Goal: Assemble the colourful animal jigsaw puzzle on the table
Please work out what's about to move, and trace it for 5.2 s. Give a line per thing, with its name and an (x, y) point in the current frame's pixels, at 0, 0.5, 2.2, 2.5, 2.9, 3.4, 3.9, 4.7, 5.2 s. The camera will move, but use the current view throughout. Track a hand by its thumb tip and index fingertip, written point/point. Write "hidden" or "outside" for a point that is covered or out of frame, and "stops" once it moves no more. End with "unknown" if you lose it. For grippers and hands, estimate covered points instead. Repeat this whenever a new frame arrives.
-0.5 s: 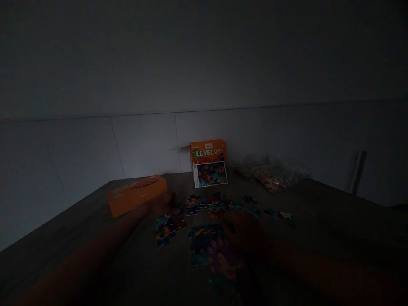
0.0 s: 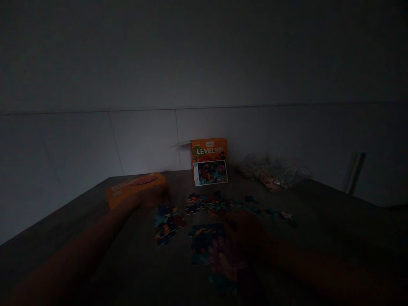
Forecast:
orange and teal puzzle piece: hidden hidden (201, 198) (202, 195) (203, 191) (187, 205) hidden hidden hidden
right hand: (227, 222)/(221, 222) (225, 214)/(226, 218) (224, 215)/(224, 217) (224, 214)/(224, 219) (226, 217)/(225, 222) (226, 217)/(224, 221) (222, 220)/(217, 210) (234, 219)/(222, 215) (234, 219)/(224, 210)

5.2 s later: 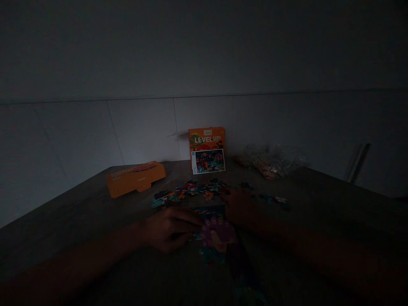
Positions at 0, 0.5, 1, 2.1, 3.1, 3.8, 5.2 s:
left hand: (191, 236)/(207, 236) (191, 234)/(207, 235) (192, 224)/(205, 213) (195, 245)/(206, 217) (192, 234)/(205, 218) (188, 204)/(191, 199) (173, 191)/(173, 195)
right hand: (229, 205)/(219, 197) (226, 203)/(221, 184) (218, 209)/(208, 195) (239, 180)/(238, 181) unknown

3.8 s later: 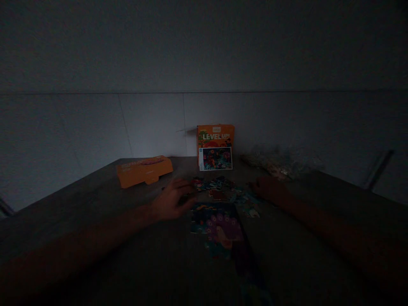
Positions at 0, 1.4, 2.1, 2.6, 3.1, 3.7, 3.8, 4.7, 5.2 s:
navy and orange puzzle piece: hidden hidden (169, 191) (161, 185) (151, 196) (150, 194) stops
left hand: (195, 199)/(198, 194) (180, 186)/(179, 189) (173, 204)/(177, 194) (166, 184)/(167, 184) (164, 202)/(166, 193) (186, 198)/(190, 194) (186, 197)/(190, 193) (187, 200)/(197, 194) (183, 194)/(183, 197)

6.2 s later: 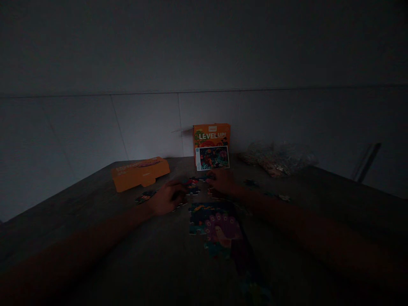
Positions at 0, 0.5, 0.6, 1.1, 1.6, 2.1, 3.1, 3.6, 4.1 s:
dark multicoloured puzzle piece: (210, 177) (233, 177) (227, 175) (220, 177) (221, 180) (219, 185) hidden hidden hidden
right hand: (208, 181)/(208, 176) (239, 184)/(232, 183) (234, 186)/(225, 184) (222, 179)/(218, 181) (227, 187)/(219, 181) (222, 200)/(211, 190) (214, 191)/(206, 188) (200, 193)/(198, 194) (202, 191)/(207, 197)

